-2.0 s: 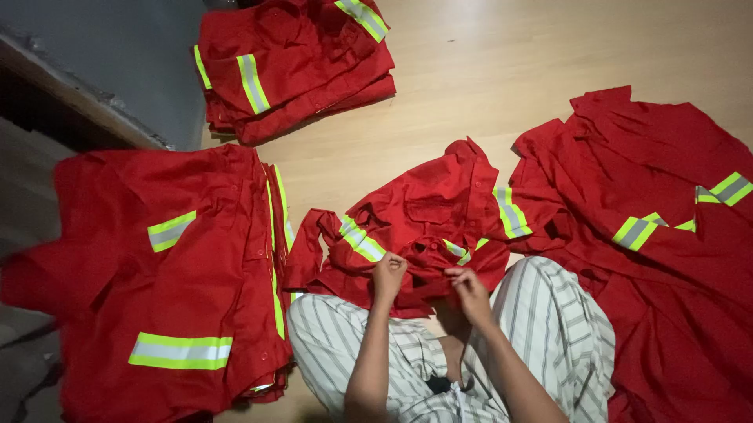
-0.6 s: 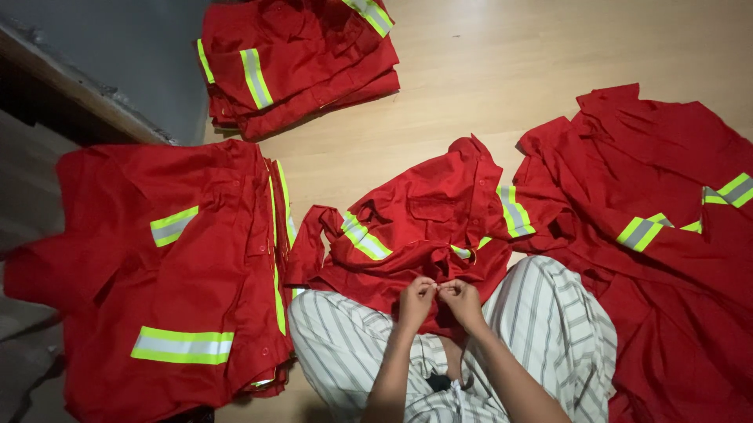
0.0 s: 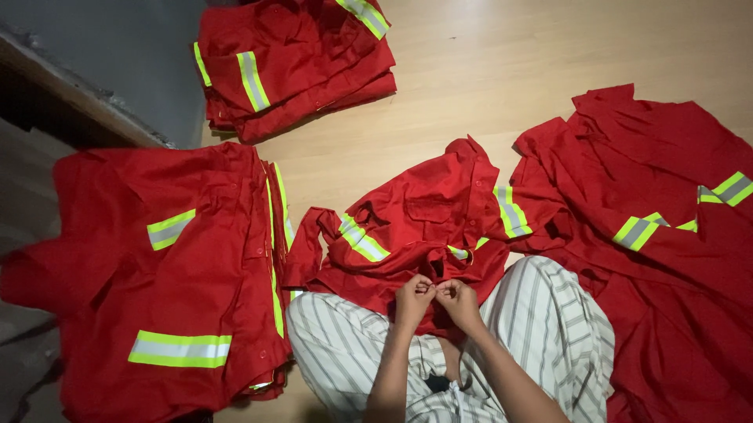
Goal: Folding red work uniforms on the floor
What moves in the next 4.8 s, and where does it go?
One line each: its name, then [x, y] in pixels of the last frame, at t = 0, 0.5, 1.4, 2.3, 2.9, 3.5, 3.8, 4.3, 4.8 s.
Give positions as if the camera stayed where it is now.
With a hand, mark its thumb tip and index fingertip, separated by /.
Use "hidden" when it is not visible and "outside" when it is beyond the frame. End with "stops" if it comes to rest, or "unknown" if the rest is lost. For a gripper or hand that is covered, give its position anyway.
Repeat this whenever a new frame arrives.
left hand: [435, 289]/[432, 284] [431, 284]/[429, 281] [426, 286]/[423, 284] [435, 288]/[427, 283] [427, 283]/[425, 280] [440, 311]/[435, 311] [440, 330]/[430, 325] [425, 321]/[418, 320] [401, 279]/[390, 271]
right hand: [436, 293]/[437, 289] [436, 293]/[438, 286] [431, 293]/[432, 289] [439, 285]/[436, 282] [434, 285]/[432, 286] [469, 257]/[484, 255] [457, 243]/[485, 235] [498, 217]/[498, 221] [487, 224]/[490, 224]

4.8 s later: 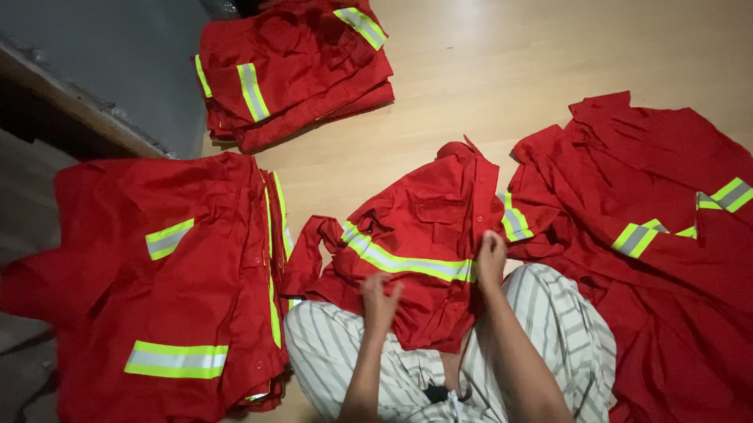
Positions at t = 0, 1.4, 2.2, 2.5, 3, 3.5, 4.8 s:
left hand: [402, 286]/[391, 277] [323, 260]/[300, 264] [301, 262]/[303, 259] [317, 245]/[330, 254] [314, 257]/[308, 263] [290, 262]/[305, 260] [317, 266]/[316, 270]
right hand: [487, 230]/[490, 230] [488, 245]/[502, 234] [524, 228]/[521, 224] [479, 233]/[480, 248] [527, 226]/[522, 225] [508, 221]/[487, 239] [500, 235]/[509, 261]

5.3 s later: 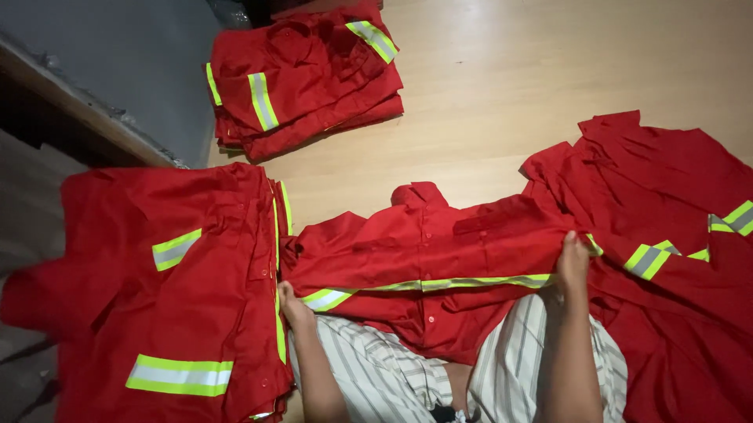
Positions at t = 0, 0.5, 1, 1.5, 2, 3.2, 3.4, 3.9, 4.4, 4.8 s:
red work shirt with reflective stripes: [426, 263] [428, 264] [427, 263] [422, 264] [422, 265] [423, 264] [421, 264] [425, 262] [425, 240] [420, 242]
left hand: [286, 278]/[288, 275] [317, 280]/[307, 280] [286, 275]/[285, 272] [311, 273]/[303, 278] [314, 281]/[307, 283] [330, 265]/[325, 272] [320, 268]/[319, 276] [315, 269]/[308, 270] [283, 243]/[270, 244] [317, 274]/[297, 273]
right hand: [571, 230]/[564, 233] [543, 251]/[540, 261] [593, 233]/[579, 245] [555, 254]/[551, 277] [515, 261]/[536, 250] [523, 274]/[532, 271] [539, 255]/[534, 273] [536, 244]/[533, 250] [571, 187]/[580, 176] [522, 243]/[535, 237]

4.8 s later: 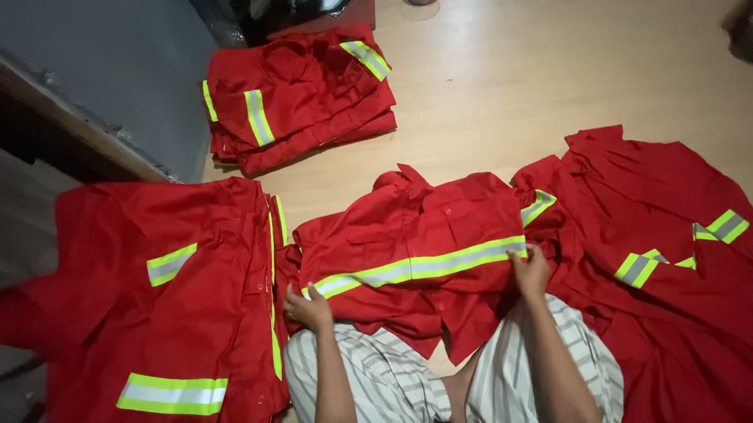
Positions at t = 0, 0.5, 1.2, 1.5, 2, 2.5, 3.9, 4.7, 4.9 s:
red work shirt with reflective stripes: [412, 253] [409, 254] [410, 257] [409, 254] [407, 253] [409, 255] [422, 266] [419, 258] [417, 244]
left hand: [310, 285]/[290, 285] [444, 274]/[427, 265] [401, 253]/[402, 252] [392, 238]/[391, 237] [423, 232]/[423, 230] [419, 263]/[421, 256] [317, 294]/[311, 304] [314, 276]/[307, 286] [314, 254]/[321, 255]
right hand: [510, 252]/[522, 246] [428, 311]/[426, 306] [511, 259]/[508, 255] [524, 277]/[532, 259] [477, 293]/[478, 294] [487, 261]/[483, 257] [546, 265]/[550, 270] [532, 265]/[531, 260] [521, 232]/[532, 236]

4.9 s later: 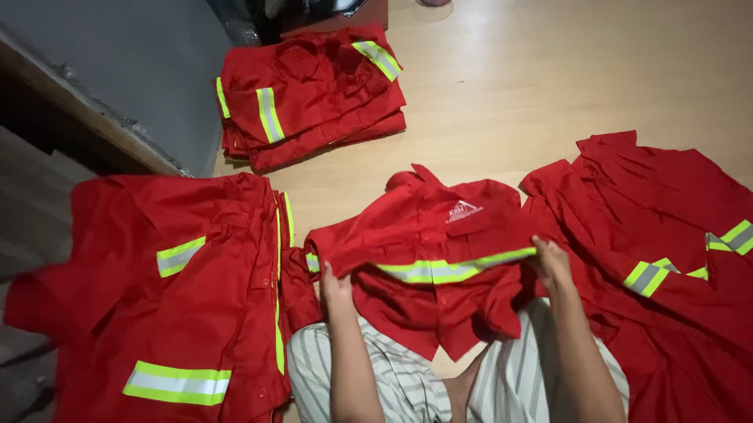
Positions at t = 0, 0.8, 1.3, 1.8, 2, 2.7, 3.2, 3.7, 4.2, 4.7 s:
red work shirt with reflective stripes: [428, 247] [428, 226] [427, 245] [440, 251] [439, 253] [444, 249] [430, 256] [432, 257] [429, 260] [421, 258]
left hand: [325, 253]/[331, 254] [322, 259]/[309, 269] [329, 280]/[319, 282] [357, 270]/[342, 275] [368, 255]/[345, 265] [369, 293]/[352, 284] [358, 281]/[343, 266] [412, 311]/[390, 291] [413, 312]/[387, 292] [429, 292]/[389, 268]
right hand: [535, 238]/[546, 242] [554, 272]/[550, 271] [542, 263]/[557, 263] [559, 262]/[581, 268] [551, 256]/[577, 262] [548, 269]/[568, 266] [512, 251]/[521, 266] [568, 241]/[538, 235] [579, 244]/[623, 237] [468, 316]/[452, 311]

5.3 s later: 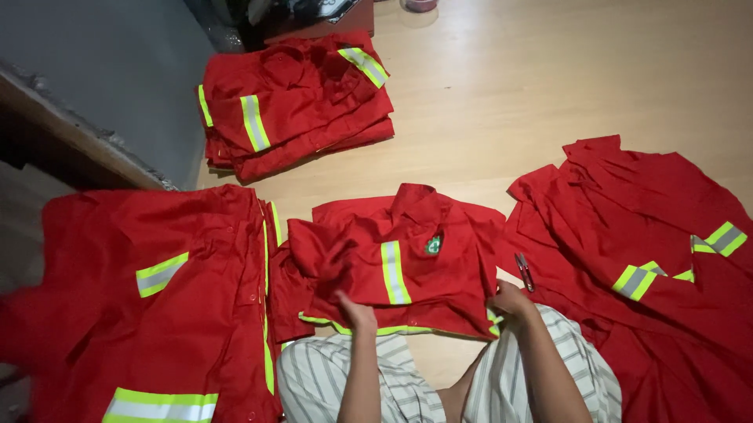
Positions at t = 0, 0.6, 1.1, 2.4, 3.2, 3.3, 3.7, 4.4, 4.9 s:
left hand: [335, 292]/[347, 281] [442, 335]/[402, 311] [409, 307]/[379, 305] [351, 288]/[329, 288] [340, 273]/[340, 270] [331, 281]/[328, 275] [368, 295]/[361, 274] [385, 305]/[372, 284] [388, 264]/[381, 260]
right hand: [486, 297]/[492, 287] [497, 240]/[496, 242] [503, 246]/[501, 236] [516, 273]/[517, 271] [479, 299]/[471, 293] [477, 294]/[475, 286] [496, 288]/[507, 273] [523, 257]/[521, 253] [480, 217]/[477, 222]

